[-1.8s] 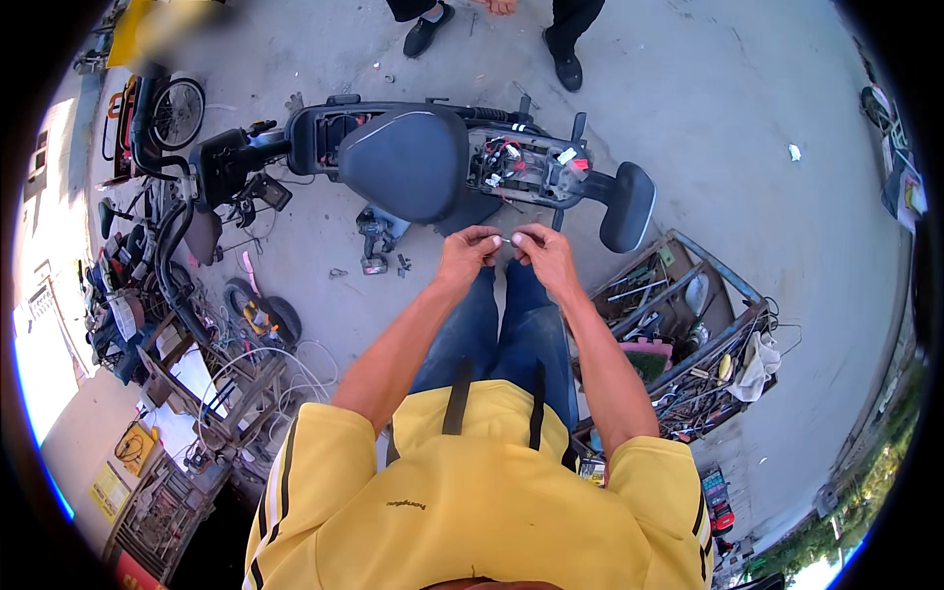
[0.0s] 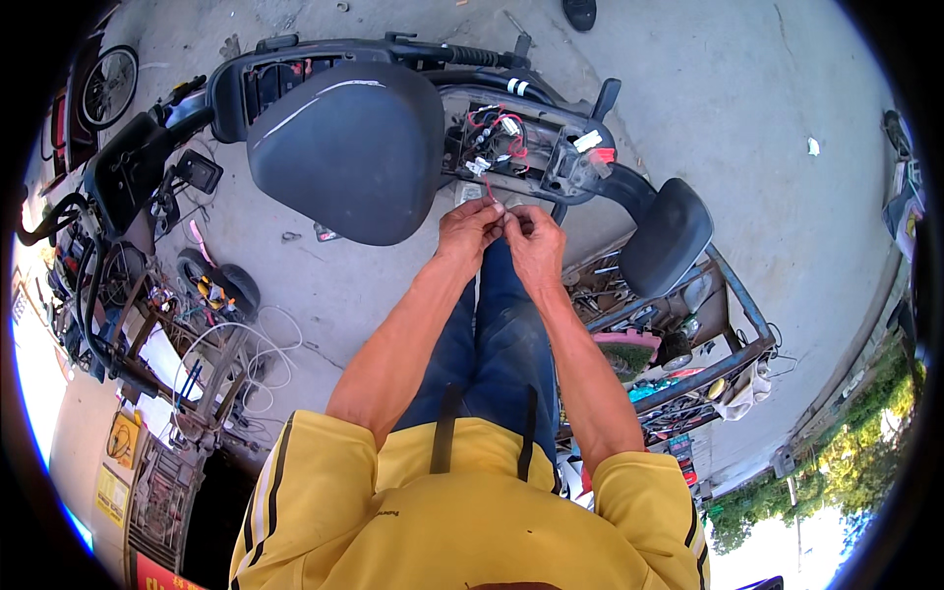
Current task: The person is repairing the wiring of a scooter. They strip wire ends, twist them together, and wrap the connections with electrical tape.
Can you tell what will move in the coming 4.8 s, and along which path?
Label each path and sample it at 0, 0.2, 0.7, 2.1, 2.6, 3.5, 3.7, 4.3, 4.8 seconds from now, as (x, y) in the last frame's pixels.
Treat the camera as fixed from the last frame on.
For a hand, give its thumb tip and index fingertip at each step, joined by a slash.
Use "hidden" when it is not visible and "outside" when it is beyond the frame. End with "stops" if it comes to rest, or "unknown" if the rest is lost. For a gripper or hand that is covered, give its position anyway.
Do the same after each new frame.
short thin jumper wire: (503, 211) (509, 210) (509, 207) (504, 207) (506, 209) (509, 198) (510, 193) stops
left hand: (497, 205)/(495, 203) (495, 201)/(497, 202) (496, 195)/(501, 200) (498, 200)/(504, 205) (500, 198)/(501, 203) (493, 180)/(494, 180) stops
right hand: (509, 217)/(512, 216) (513, 214)/(515, 213) (515, 213)/(515, 211) (510, 210)/(514, 206) (531, 162)/(523, 164) (527, 177)/(523, 174) stops

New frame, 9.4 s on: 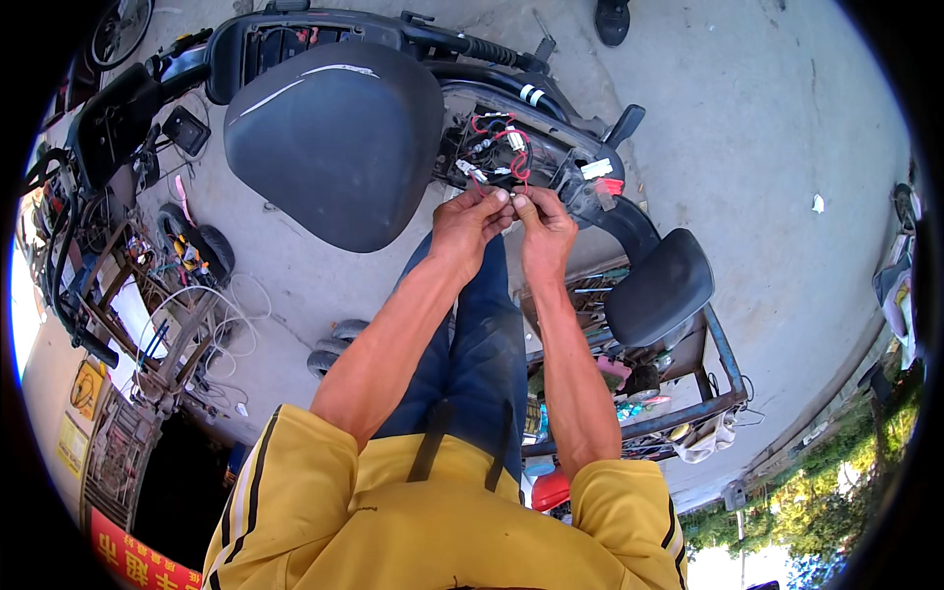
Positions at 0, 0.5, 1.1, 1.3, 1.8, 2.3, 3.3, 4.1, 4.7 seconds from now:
short thin jumper wire: (510, 198) (512, 194) (549, 241) (536, 293) hidden hidden hidden hidden hidden
red wires with white connectors: (497, 153) (498, 152) (516, 163) (516, 163) (516, 163) hidden hidden hidden hidden
left hand: (498, 190)/(501, 192) (498, 188)/(500, 199) (472, 252)/(477, 258) (387, 316)/(388, 313) (376, 375)/(379, 367) (323, 393)/(327, 389) (130, 283)/(131, 279) (102, 180)/(107, 178) (160, 41)/(161, 43)
right hand: (518, 198)/(515, 191) (522, 190)/(514, 185) (559, 233)/(546, 242) (536, 282)/(529, 299) (504, 329)/(501, 341) (390, 317)/(400, 327) (195, 277)/(208, 277) (149, 262)/(152, 262) (160, 233)/(162, 233)

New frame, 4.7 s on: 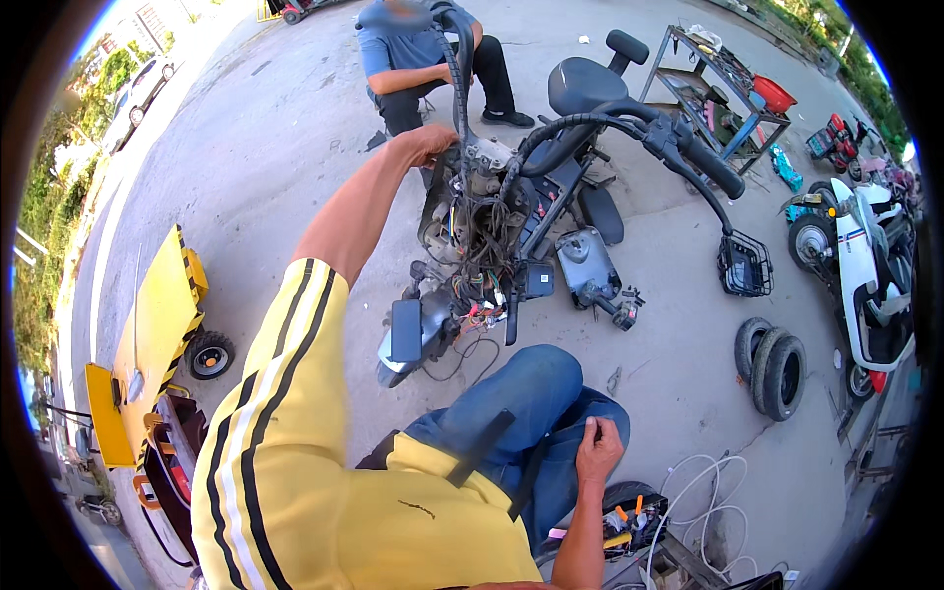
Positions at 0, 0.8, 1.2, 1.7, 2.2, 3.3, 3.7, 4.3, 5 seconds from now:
left hand: (463, 144)/(460, 152) (487, 169)/(488, 172) (436, 131)/(434, 132) (397, 0)/outside (423, 10)/outside outside outside (424, 2)/outside (401, 27)/(405, 13)
right hand: (593, 420)/(593, 423) (596, 407)/(599, 412) (642, 373)/(641, 369) (679, 100)/(674, 129) (681, 105)/(677, 162) (688, 105)/(680, 140) (685, 102)/(679, 133) (687, 102)/(685, 135) (714, 102)/(703, 105)

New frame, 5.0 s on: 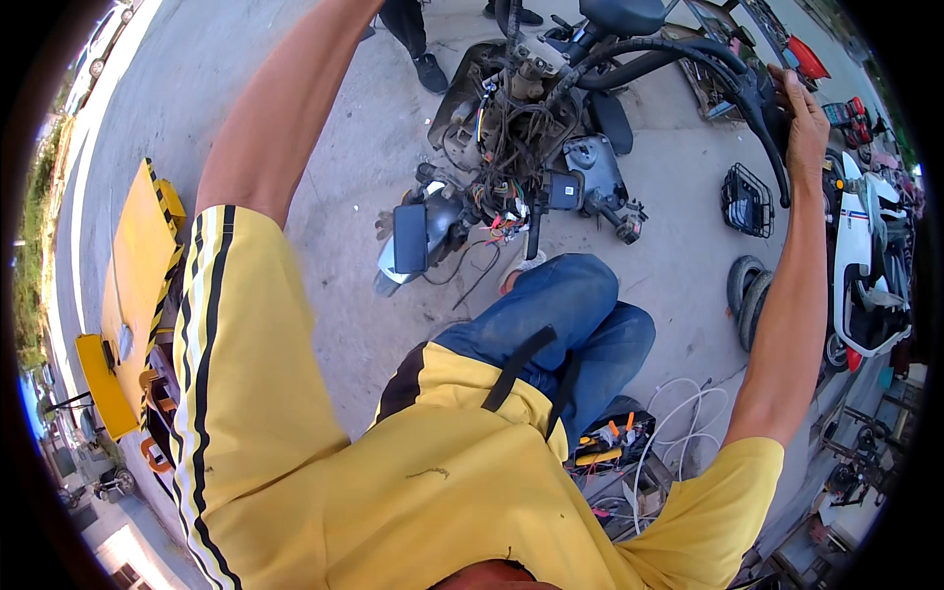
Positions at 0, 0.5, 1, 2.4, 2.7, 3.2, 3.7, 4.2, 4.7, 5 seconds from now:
short thin jumper wire: hidden (713, 277) (492, 273) (497, 258) stops
left hand: outside (452, 257)/(446, 246) (471, 262)/(471, 259) (495, 244)/(494, 247) (493, 237)/(493, 243) (493, 235)/(492, 242) (492, 248)/(492, 247) (490, 247)/(495, 242) (498, 247)/(489, 243) (492, 239)/(488, 246)
right hand: (791, 75)/(774, 69) (718, 278)/(715, 269) (508, 279)/(515, 269) (498, 260)/(498, 260) (500, 264)/(499, 263) (501, 266)/(500, 267) (502, 265)/(501, 264) (500, 267)/(497, 264) (505, 267)/(501, 267) (496, 266)/(494, 266)

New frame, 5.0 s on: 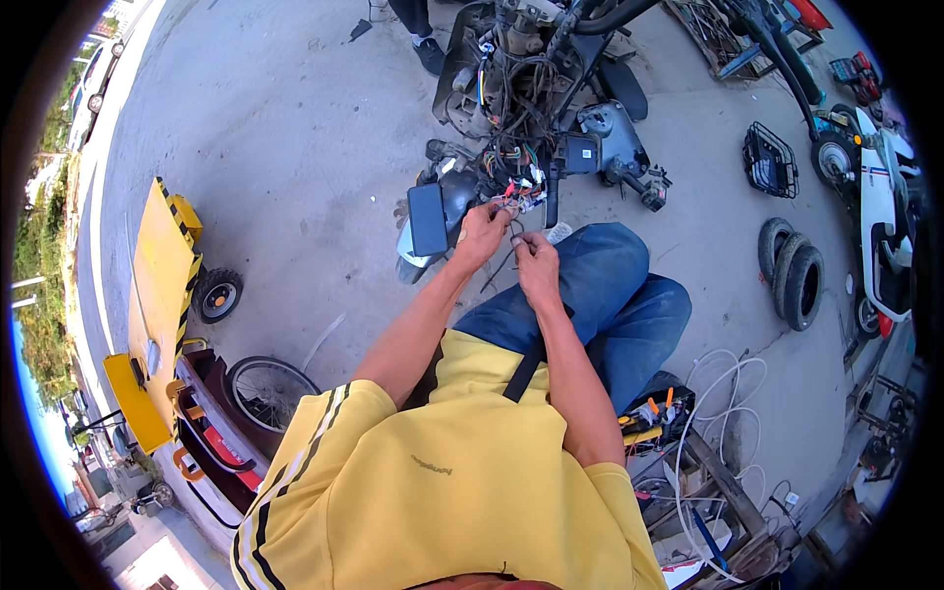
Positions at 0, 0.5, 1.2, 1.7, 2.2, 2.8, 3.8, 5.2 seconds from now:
short thin jumper wire: (518, 233) (516, 239) (518, 247) (539, 238) (618, 272) (680, 250) (594, 247) (528, 183)
left hand: (511, 212)/(507, 219) (515, 213)/(517, 221) (503, 202)/(508, 209) (508, 212)/(508, 214) (504, 207)/(503, 210) (518, 218)/(515, 216) (510, 209)/(507, 199) (489, 187)/(487, 184)
right hand: (517, 239)/(515, 240) (514, 242)/(511, 244) (513, 251)/(509, 252) (539, 242)/(535, 240) (620, 276)/(619, 274) (685, 253)/(686, 252) (595, 246)/(591, 246) (529, 182)/(534, 176)

